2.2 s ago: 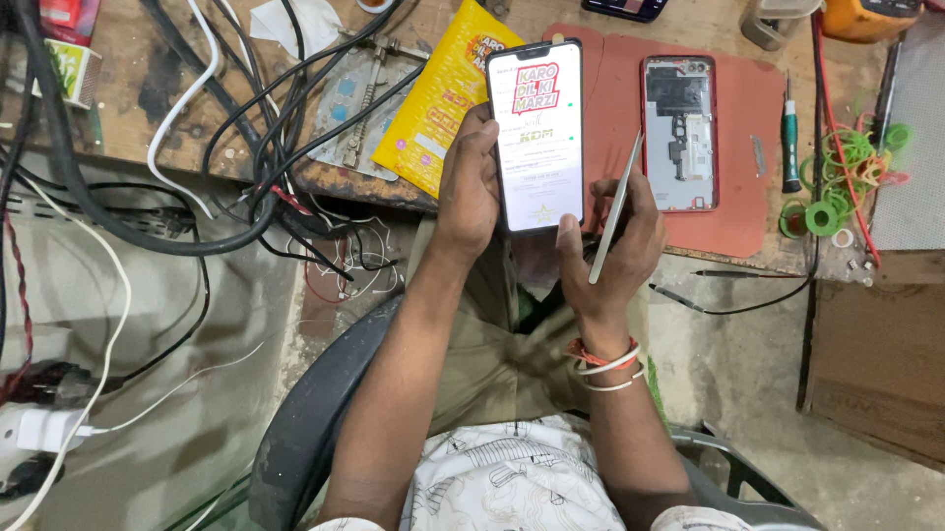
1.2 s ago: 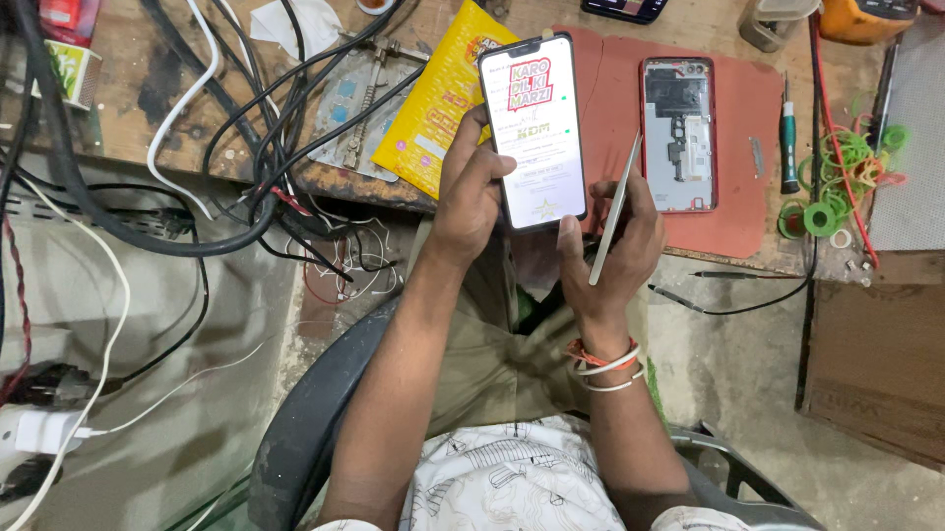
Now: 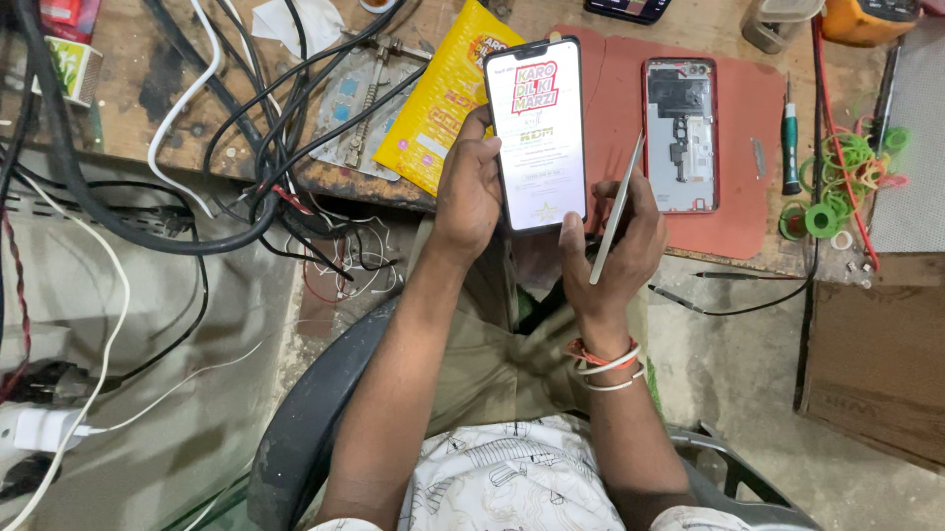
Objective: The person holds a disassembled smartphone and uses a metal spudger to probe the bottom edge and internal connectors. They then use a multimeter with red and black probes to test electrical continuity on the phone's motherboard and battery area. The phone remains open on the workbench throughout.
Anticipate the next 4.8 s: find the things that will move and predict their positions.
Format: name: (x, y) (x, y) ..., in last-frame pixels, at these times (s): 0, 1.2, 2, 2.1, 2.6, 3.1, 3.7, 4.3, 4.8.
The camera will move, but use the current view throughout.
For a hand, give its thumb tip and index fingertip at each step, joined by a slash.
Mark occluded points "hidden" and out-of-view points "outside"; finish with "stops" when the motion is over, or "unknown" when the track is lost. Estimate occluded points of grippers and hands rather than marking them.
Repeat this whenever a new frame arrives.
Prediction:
left hand: (489, 142)/(510, 104) (490, 136)/(514, 103) (536, 164)/(520, 107) (536, 166)/(519, 106) (537, 165)/(521, 107) (535, 166)/(521, 106) (492, 140)/(514, 100) (497, 122)/(522, 109) (467, 120)/(522, 99)

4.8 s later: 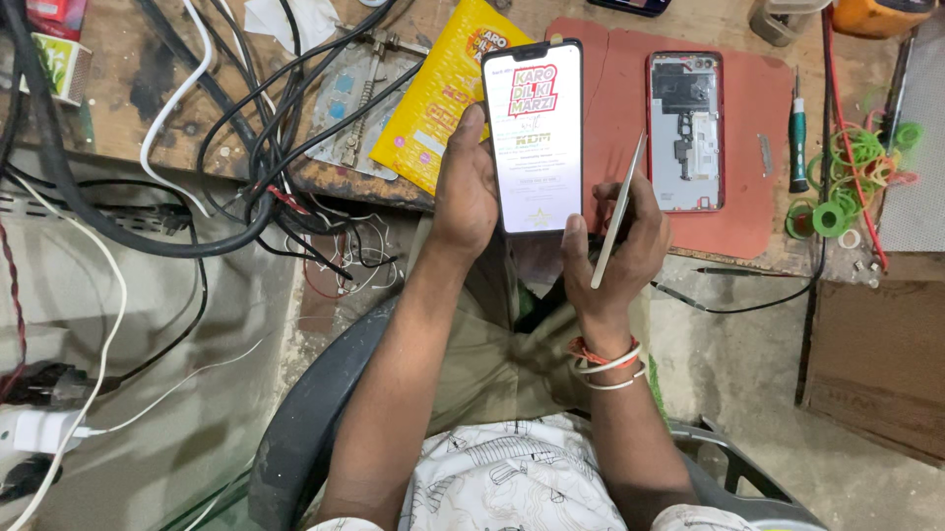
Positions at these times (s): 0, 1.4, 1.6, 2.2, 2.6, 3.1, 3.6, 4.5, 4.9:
metal tweezers: (617, 214) (616, 208) (615, 205) (616, 206) (612, 210) (610, 230) stops
right hand: (571, 209)/(632, 171) (567, 203)/(638, 164) (563, 204)/(633, 165) (570, 203)/(636, 162) (570, 207)/(629, 170) (571, 247)/(625, 196) stops

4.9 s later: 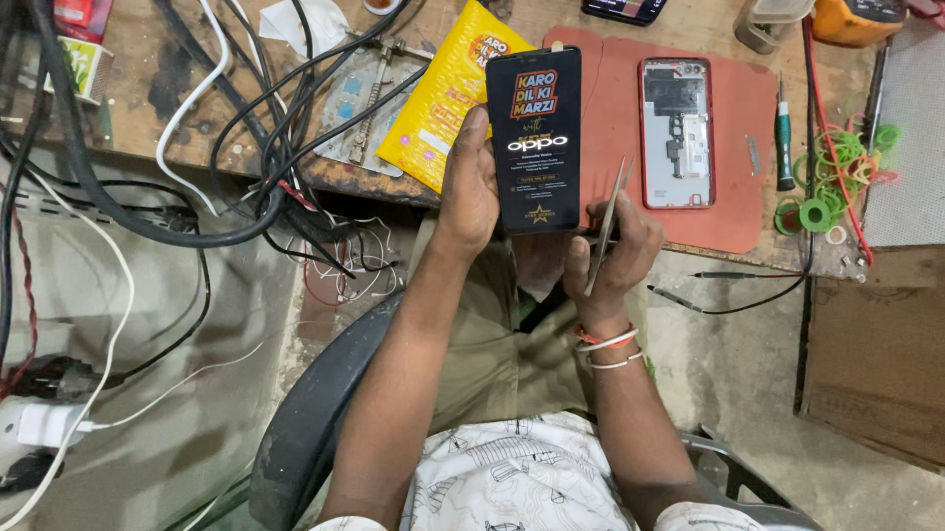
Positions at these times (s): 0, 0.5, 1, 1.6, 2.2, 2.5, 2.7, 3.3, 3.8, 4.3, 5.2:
smartphone with its back removed: (536, 140) (535, 141) (533, 141) (534, 144) (535, 143) (533, 144) (534, 144) (506, 141) (494, 147) (532, 234) (494, 284)
left hand: (473, 116)/(521, 95) (472, 116)/(519, 95) (471, 116)/(519, 96) (472, 118)/(518, 93) (474, 121)/(517, 92) (471, 120)/(519, 94) (472, 121)/(521, 95) (438, 125)/(480, 91) (423, 131)/(476, 95) (405, 176)/(515, 171) (359, 248)/(466, 226)

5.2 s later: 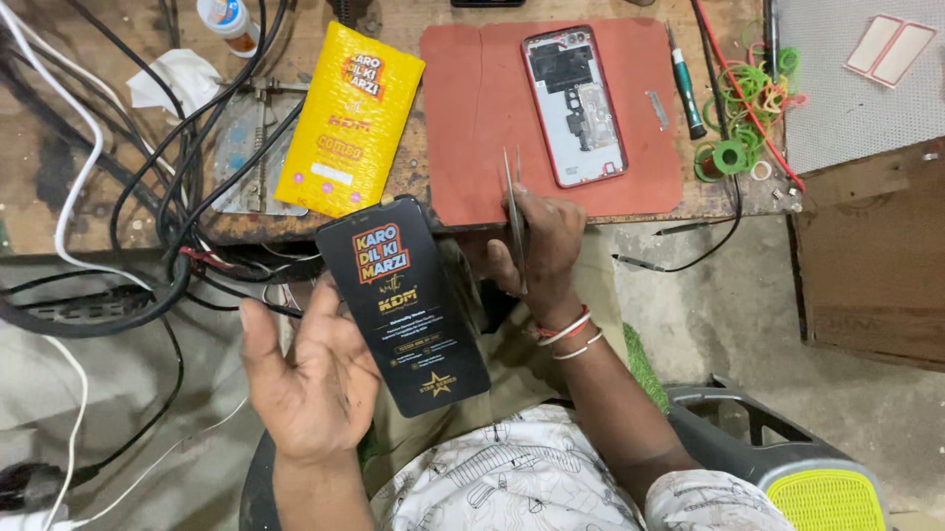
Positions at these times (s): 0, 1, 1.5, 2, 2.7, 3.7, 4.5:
smartphone with its back removed: (403, 307) (389, 302) (450, 254) (482, 201) (483, 150) stops
metal tweezers: (515, 221) (574, 262) (561, 295) (575, 244) (583, 270) (701, 253) (530, 202)
left hand: (242, 311)/(371, 252) (322, 292)/(449, 200) (404, 231)/(485, 193) (484, 277)/(477, 236) (489, 239)/(439, 181) (483, 234)/(435, 185) (408, 206)/(459, 188)
right hand: (488, 239)/(519, 188) (592, 280)/(576, 234) (505, 317)/(542, 291) (527, 252)/(553, 237) (561, 274)/(563, 262) (633, 267)/(661, 256) (505, 233)/(490, 188)

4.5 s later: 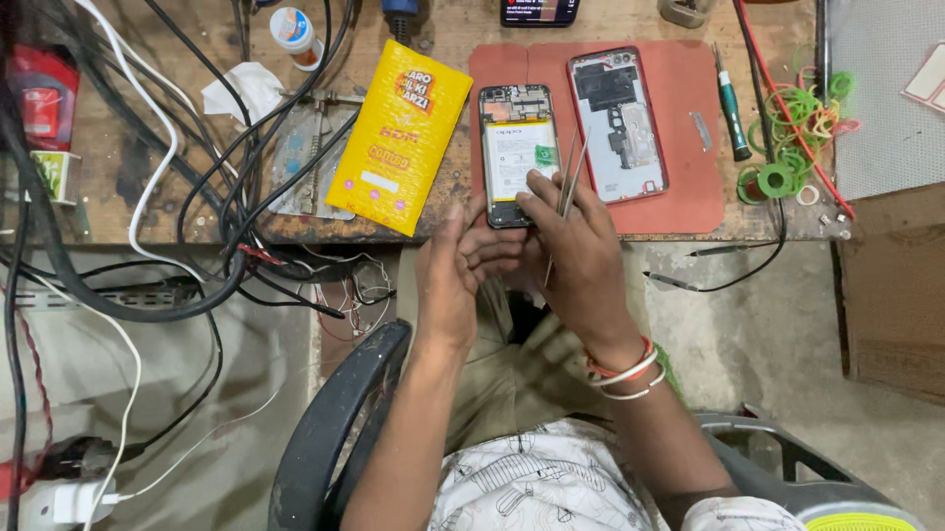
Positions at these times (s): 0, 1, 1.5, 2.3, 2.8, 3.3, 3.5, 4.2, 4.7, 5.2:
smartphone with its back removed: (520, 156) (586, 161) (549, 180) (522, 202) (508, 209) (518, 200) (520, 202) (552, 194) (552, 207) (513, 207)
metal tweezers: (565, 209) (662, 263) (651, 250) (628, 269) (590, 286) (583, 273) (582, 273) (635, 273) (634, 286) (571, 267)
left hand: (447, 208)/(495, 193) (487, 209)/(525, 163) (505, 210)/(509, 159) (513, 215)/(490, 177) (469, 207)/(489, 163) (498, 206)/(500, 173) (499, 210)/(505, 173) (525, 231)/(526, 178) (537, 239)/(528, 184) (478, 226)/(476, 195)
right hand: (538, 238)/(527, 193) (623, 223)/(639, 202) (582, 252)/(605, 237) (566, 278)/(582, 243) (527, 297)/(532, 275) (523, 289)/(530, 266) (524, 288)/(531, 265) (572, 277)/(601, 255) (563, 294)/(592, 267) (526, 283)/(516, 258)

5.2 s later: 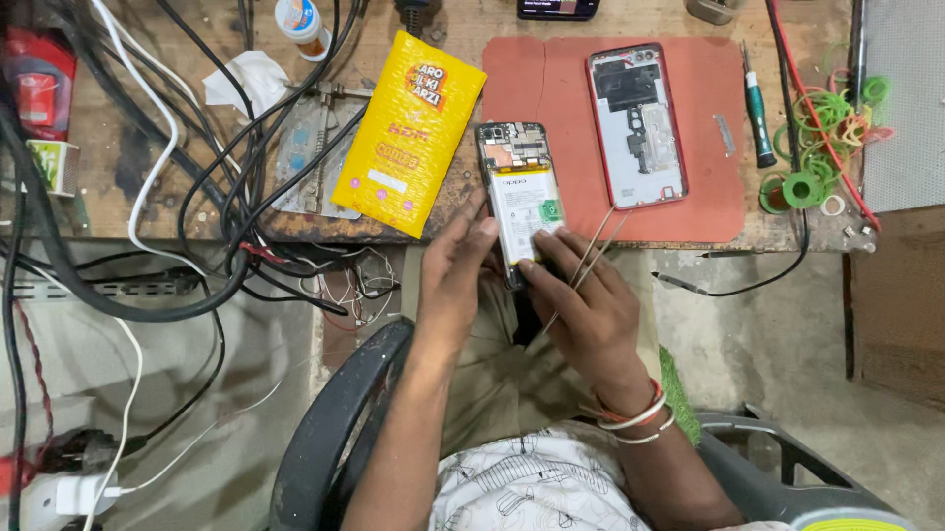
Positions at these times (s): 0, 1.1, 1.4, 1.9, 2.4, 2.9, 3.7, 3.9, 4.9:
smartphone with its back removed: (524, 204) (540, 177) (538, 174) (535, 174) (535, 172) stops
metal tweezers: (583, 270) (638, 256) (635, 256) (630, 256) (629, 255) (627, 264) (619, 263) (623, 263) (692, 182)
left hand: (488, 223)/(486, 189) (500, 221)/(478, 186) (487, 227)/(457, 190) (492, 224)/(453, 185) (498, 229)/(454, 190) (494, 245)/(474, 206) (503, 171)/(496, 163) (502, 181)/(494, 168) (516, 198)/(513, 188)
right hand: (536, 283)/(527, 260) (544, 270)/(587, 225) (547, 266)/(585, 228) (546, 263)/(580, 225) (546, 263)/(582, 221) (529, 264)/(587, 235) (530, 278)/(586, 238) (535, 279)/(590, 240) (631, 187)/(641, 175)

